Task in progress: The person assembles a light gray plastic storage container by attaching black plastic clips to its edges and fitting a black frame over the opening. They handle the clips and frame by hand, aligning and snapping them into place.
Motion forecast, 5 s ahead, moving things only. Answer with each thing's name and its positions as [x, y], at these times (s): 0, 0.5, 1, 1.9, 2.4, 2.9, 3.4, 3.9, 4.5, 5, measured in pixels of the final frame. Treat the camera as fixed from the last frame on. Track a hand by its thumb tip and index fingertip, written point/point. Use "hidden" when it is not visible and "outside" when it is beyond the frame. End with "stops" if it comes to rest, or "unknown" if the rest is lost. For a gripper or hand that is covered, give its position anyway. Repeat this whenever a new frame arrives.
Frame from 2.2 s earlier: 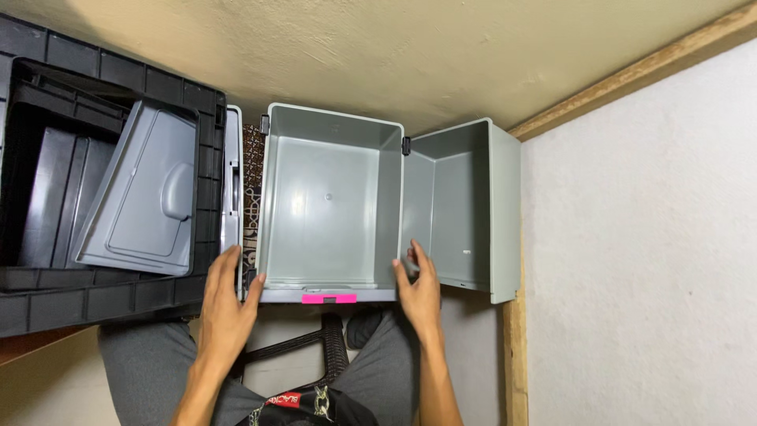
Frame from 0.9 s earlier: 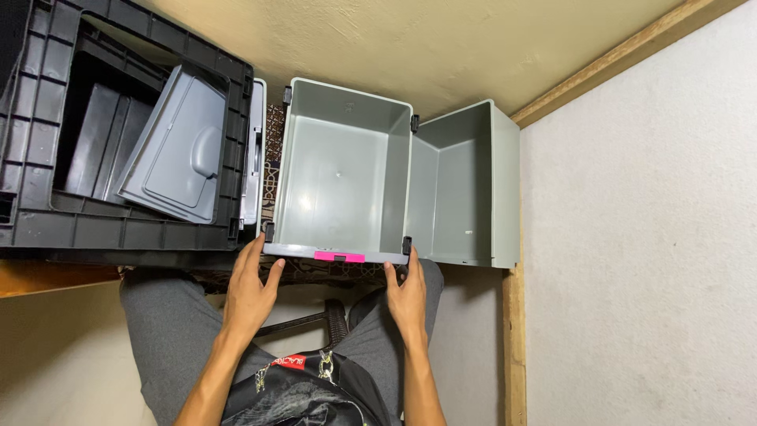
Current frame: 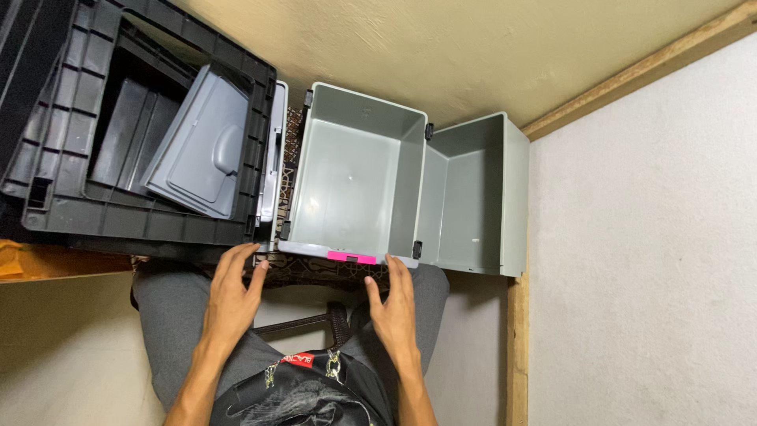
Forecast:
black rectangular plastic frame: [163, 116] [163, 116] [163, 116] [151, 138] [263, 162] [352, 204] [354, 221] [355, 221] [372, 164] [350, 223]
left hand: [264, 264]/[256, 245] [187, 275]/[179, 261] [141, 266]/[126, 257] [128, 257]/[127, 247] [203, 280]/[201, 271] [212, 242]/[232, 218] [265, 239]/[266, 214] [264, 235]/[268, 213] [246, 202]/[243, 162] [228, 192]/[257, 185]
right hand: [369, 280]/[390, 256] [294, 281]/[307, 248] [214, 278]/[215, 236] [209, 266]/[212, 225] [339, 210]/[332, 204] [435, 245]/[420, 236] [435, 251]/[418, 248] [437, 253]/[421, 252] [451, 225]/[452, 203] [439, 235]/[454, 206]

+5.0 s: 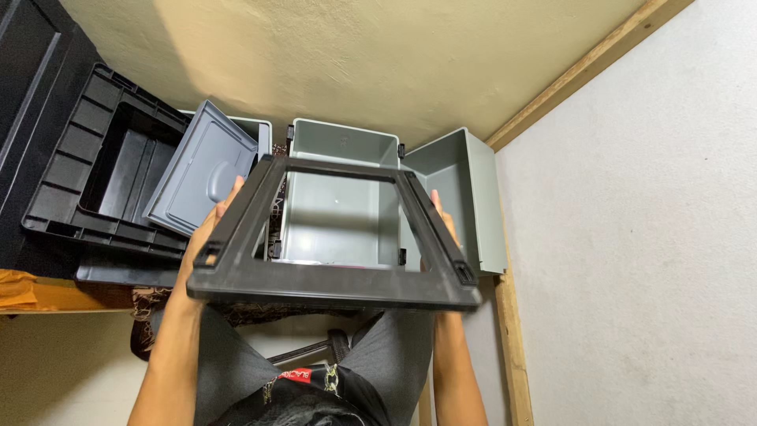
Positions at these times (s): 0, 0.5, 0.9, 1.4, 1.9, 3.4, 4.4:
black rectangular plastic frame: [337, 225] [333, 221] [335, 225] [341, 218] [346, 200] [346, 189] [341, 177]
left hand: [222, 197]/[248, 194] [254, 230]/[240, 187] [262, 240]/[242, 200] [269, 236]/[251, 204] [284, 214]/[268, 183] [293, 203]/[277, 180] [265, 255]/[265, 229]
right hand: [418, 225]/[428, 197] [417, 240]/[428, 206] [421, 243]/[427, 214] [406, 256]/[421, 232] [410, 233]/[423, 212] [402, 211]/[412, 195] [319, 272]/[331, 228]

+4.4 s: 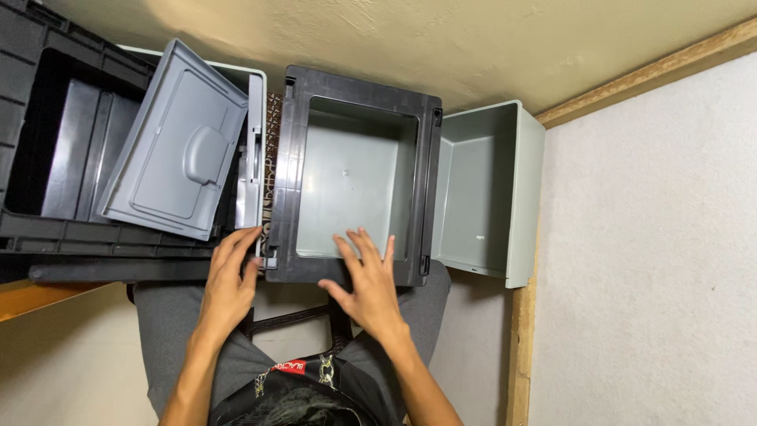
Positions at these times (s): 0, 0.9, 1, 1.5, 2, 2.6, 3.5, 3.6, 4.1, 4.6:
left hand: [258, 260]/[258, 229] [263, 265]/[264, 237] [264, 266]/[265, 237] [262, 257]/[265, 237] [260, 239]/[262, 223] [286, 126]/[278, 114] [289, 117]/[284, 99] [282, 113]/[281, 92] [273, 93]/[286, 89] [278, 104]/[284, 85]
right hand: [320, 285]/[338, 235] [307, 283]/[300, 246] [306, 284]/[300, 246] [309, 284]/[301, 247] [302, 282]/[307, 242] [303, 166]/[315, 148] [294, 156]/[305, 141] stops

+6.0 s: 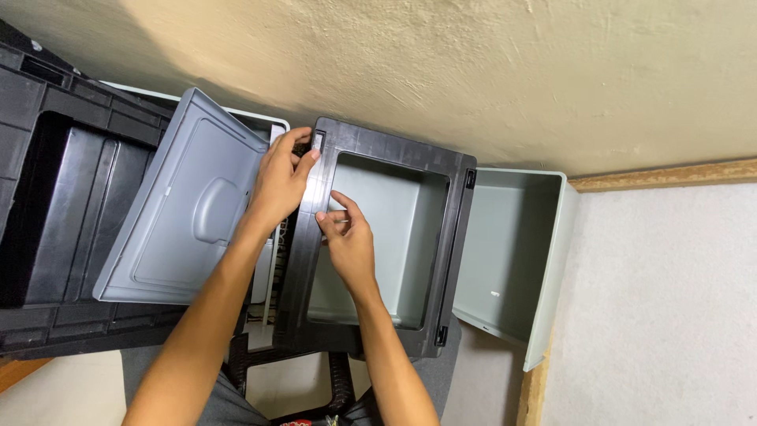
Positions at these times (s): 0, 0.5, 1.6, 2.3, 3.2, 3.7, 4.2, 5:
black rectangular plastic frame: [376, 239] [397, 250] [375, 240] [374, 238] [374, 238] [386, 237] [373, 237] [377, 242]
left hand: [317, 153]/[307, 130] [420, 200]/[418, 177] [468, 231]/[466, 172] [467, 227]/[467, 168] [467, 228]/[463, 168] [466, 225]/[460, 174] [432, 382]/[445, 309] [432, 369]/[437, 316]
right hand: [317, 213]/[331, 191] [494, 229]/[491, 216] [452, 198]/[457, 171] [454, 196]/[462, 169] [454, 198]/[462, 171] [456, 212]/[463, 191] [432, 331]/[433, 308] [433, 332]/[431, 311]

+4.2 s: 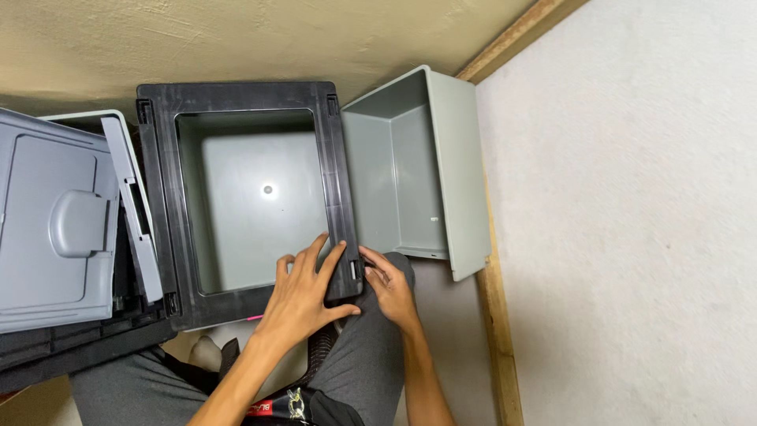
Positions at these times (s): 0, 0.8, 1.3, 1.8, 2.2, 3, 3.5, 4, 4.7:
left hand: [356, 315]/[341, 240] [359, 303]/[342, 250] [341, 316]/[322, 268] [201, 324]/[154, 305] [201, 315]/[170, 294] [344, 309]/[323, 251] [343, 300]/[334, 244] [346, 300]/[335, 245] [349, 297]/[335, 243]
right hand: [365, 270]/[360, 248] [361, 270]/[356, 250] [367, 269]/[363, 247] [344, 287]/[364, 255] [343, 289]/[361, 259] [356, 282]/[357, 259] [345, 285]/[353, 259] [347, 285]/[353, 259] [347, 280]/[353, 270]

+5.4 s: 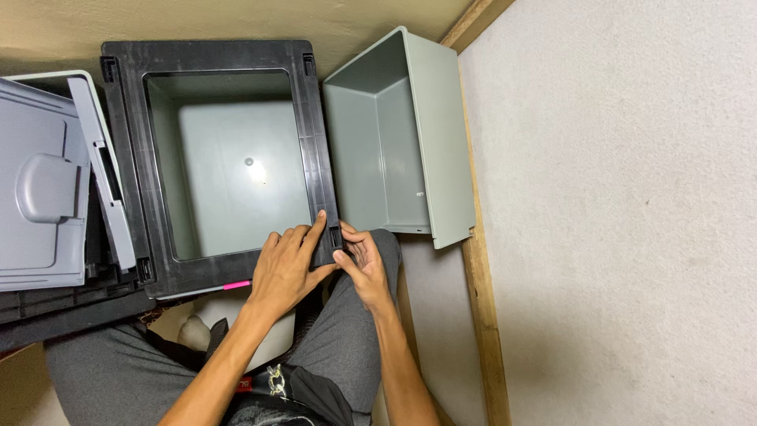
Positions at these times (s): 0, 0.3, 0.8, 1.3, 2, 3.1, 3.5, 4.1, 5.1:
left hand: [337, 269]/[319, 212] [335, 269]/[320, 213] [336, 264]/[319, 211] [341, 266]/[320, 213] [287, 278]/[261, 239] [169, 283]/[149, 263] [172, 286]/[149, 264] [170, 291]/[147, 266] [230, 296]/[210, 253]
right hand: [335, 252]/[340, 236] [336, 251]/[338, 235] [335, 251]/[338, 228] [337, 250]/[350, 216] [323, 252]/[342, 220] [236, 292]/[223, 250] [247, 286]/[240, 245] [245, 287]/[241, 249] [257, 285]/[245, 243]

